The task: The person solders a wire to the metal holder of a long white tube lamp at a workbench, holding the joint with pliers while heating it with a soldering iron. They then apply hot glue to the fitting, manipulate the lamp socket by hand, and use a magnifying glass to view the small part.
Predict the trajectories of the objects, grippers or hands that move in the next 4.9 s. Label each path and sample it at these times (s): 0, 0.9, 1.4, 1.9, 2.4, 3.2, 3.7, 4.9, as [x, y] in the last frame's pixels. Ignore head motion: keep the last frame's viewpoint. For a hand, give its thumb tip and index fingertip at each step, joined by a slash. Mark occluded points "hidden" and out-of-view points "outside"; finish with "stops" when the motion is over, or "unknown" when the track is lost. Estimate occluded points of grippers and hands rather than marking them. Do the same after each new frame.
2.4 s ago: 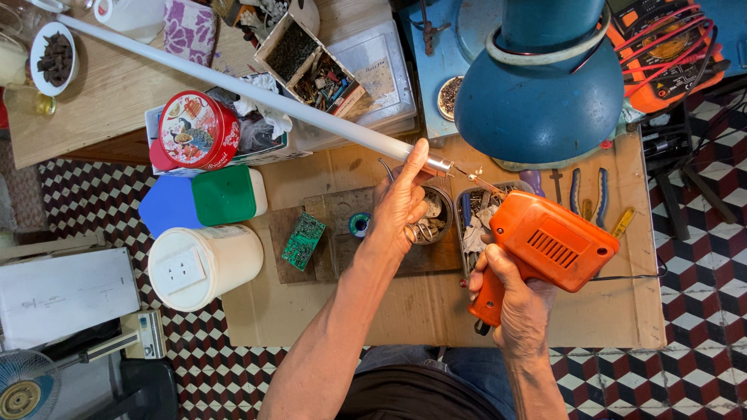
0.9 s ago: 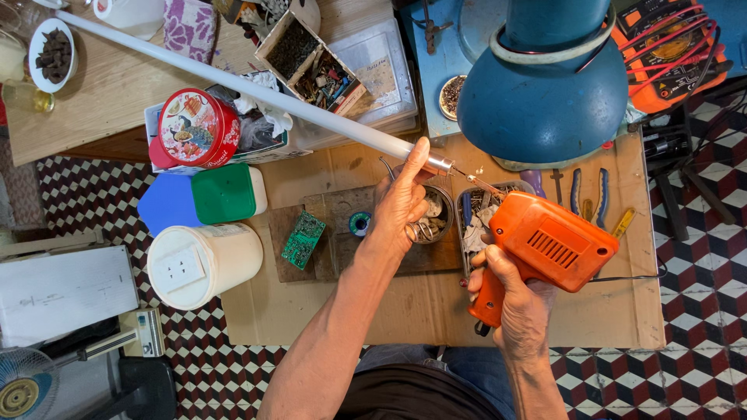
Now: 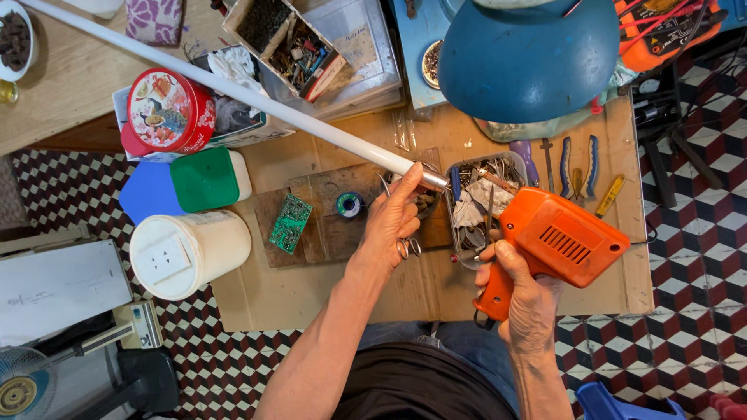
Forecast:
orange soldering gun: [556, 240] [558, 261] [551, 261] [568, 266] [566, 263] [559, 296] [539, 289] [550, 163]
metal ring-handled forceps: [400, 226] [393, 222] [393, 223] [428, 254] [441, 229] [440, 249] [435, 248] [442, 240]
left hand: [416, 170]/[422, 178] [407, 168]/[411, 177] [409, 166]/[411, 175] [431, 227]/[445, 220] [448, 221]/[450, 214] [449, 230]/[452, 219] [448, 226]/[448, 216] [450, 222]/[453, 216]
right hand: [501, 248]/[501, 234] [506, 265]/[507, 252] [500, 266]/[502, 252] [513, 270]/[521, 256] [511, 267]/[515, 257] [499, 290]/[505, 280] [480, 278]/[485, 272] [518, 151]/[532, 144]

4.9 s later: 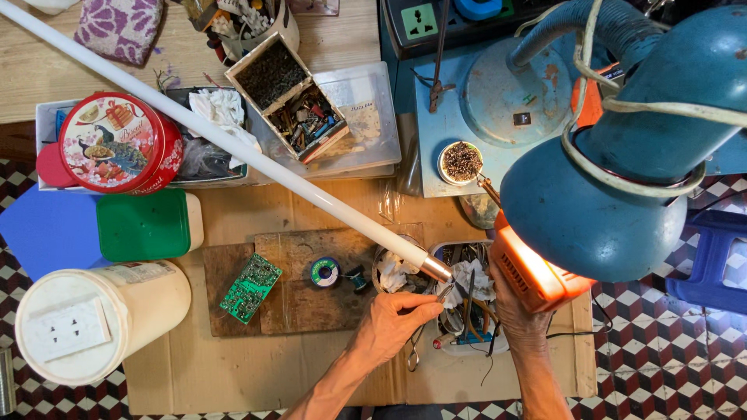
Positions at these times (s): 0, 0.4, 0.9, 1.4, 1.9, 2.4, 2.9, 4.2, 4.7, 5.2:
orange soldering gun: [531, 266] [559, 383] [523, 412] [513, 404] [510, 396] [516, 392] [511, 393] stops
metal ring-handled forceps: [425, 327] [435, 336] stops
right hand: [503, 250]/[515, 245] [496, 371]/[493, 351] [465, 389]/[462, 390] [455, 387]/[455, 384] [455, 379]/[459, 377] [458, 379]/[466, 371] [458, 387]/[495, 365] [455, 382]/[497, 362] [455, 379]/[463, 370] [455, 381]/[498, 358]

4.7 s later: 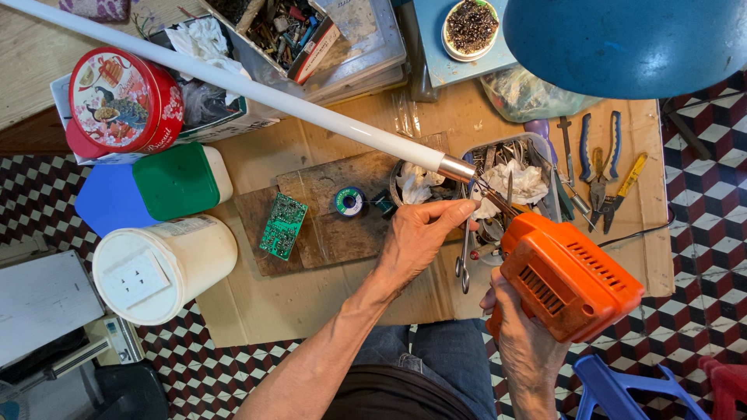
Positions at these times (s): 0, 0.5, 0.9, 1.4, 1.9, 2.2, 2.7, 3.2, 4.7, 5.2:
right hand: [498, 277]/[507, 268] [498, 280]/[548, 251] [499, 279]/[548, 251] [498, 280]/[552, 253] [501, 278]/[547, 251] [498, 278]/[543, 255] [498, 279]/[544, 252] [505, 283]/[554, 259] [494, 289]/[549, 262] [490, 291]/[534, 264]

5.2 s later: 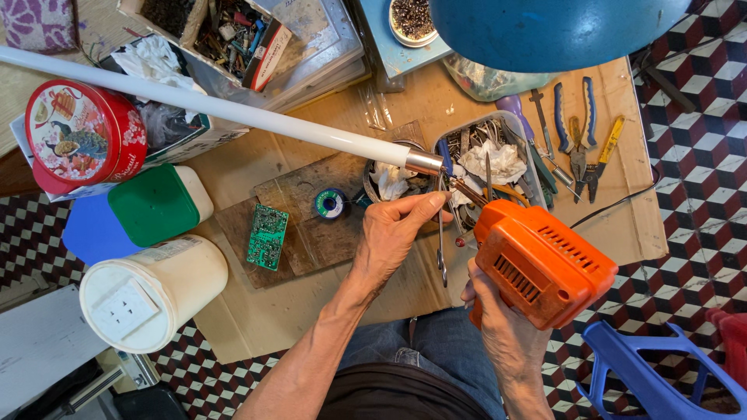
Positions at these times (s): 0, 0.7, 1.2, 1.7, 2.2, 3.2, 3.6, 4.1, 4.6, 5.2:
orange soldering gun: [539, 265] [539, 265] [554, 271] [563, 267] [564, 268] [581, 264] [540, 209] [519, 198] stops
right hand: [474, 273]/[515, 242] [474, 267]/[480, 260] [484, 269]/[486, 263] [491, 266]/[498, 258] [494, 268]/[505, 257] [521, 260]/[551, 244] [535, 237]/[580, 215] [501, 247]/[504, 230] [462, 273]/[458, 250] [460, 275]/[455, 248]

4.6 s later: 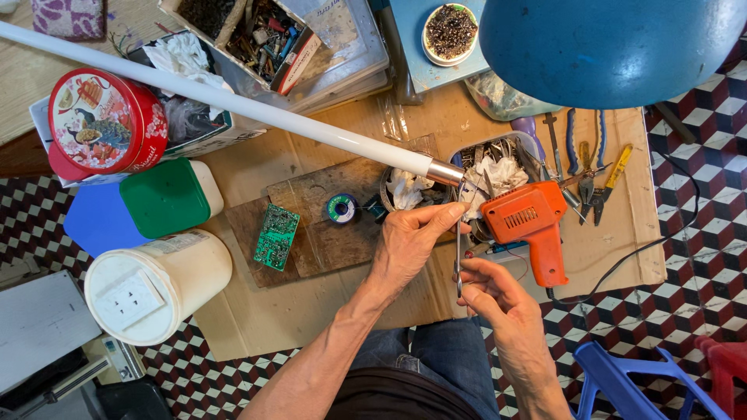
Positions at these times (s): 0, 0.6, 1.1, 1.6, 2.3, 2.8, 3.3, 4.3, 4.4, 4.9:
metal ring-handled forceps: [459, 246] [460, 246] [460, 248] [459, 258] [451, 276] [435, 264] [441, 260] [435, 272] stops
left hand: [457, 210]/[467, 207] [456, 211]/[464, 207] [458, 212]/[464, 208] [457, 220]/[465, 216] [447, 249]/[454, 246] [405, 256]/[406, 248] [409, 251]/[409, 242] [436, 238]/[428, 222] [441, 234]/[433, 221] [424, 216]/[423, 214]
right hand: [470, 288]/[466, 265] [468, 290]/[464, 263] [467, 290]/[461, 263] [460, 295]/[451, 265] [435, 307]/[440, 303] [427, 289]/[449, 279] [434, 283]/[458, 277] [428, 297]/[453, 295] [429, 298]/[454, 295] [432, 304]/[455, 298]

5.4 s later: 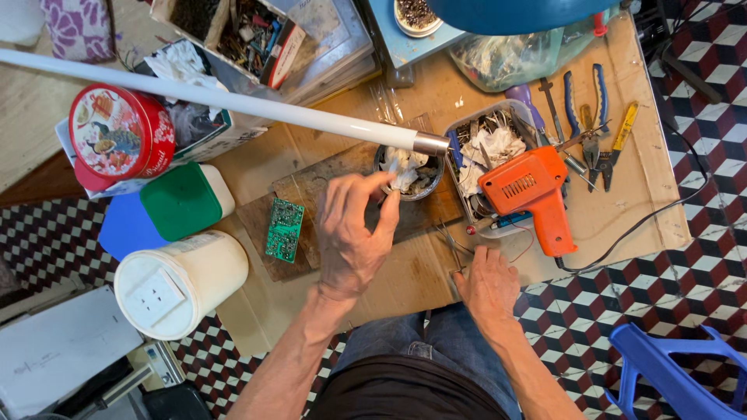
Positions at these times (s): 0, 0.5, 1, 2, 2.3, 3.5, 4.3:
long white tube lamp with metal end cap: [222, 100] [200, 94] [189, 76] [189, 74] [188, 70] [181, 77] [184, 71]
orange soldering gun: [529, 189] [529, 189] [529, 189] [529, 189] [529, 189] [509, 189] [548, 239]
metal ring-handled forceps: [455, 250] [460, 249] [463, 244] [475, 226] stops
left hand: [396, 193]/[388, 175] [405, 154]/[413, 122] [389, 129]/[388, 86] [392, 130]/[393, 85] [389, 125]/[395, 80] [388, 128]/[385, 90] [390, 104]/[379, 83]
right hand: [454, 276]/[477, 255] [459, 260]/[467, 244] [441, 114]/[431, 100] [431, 107]/[420, 104] [429, 109]/[418, 105] [515, 219]/[555, 180] [474, 226]/[484, 202]

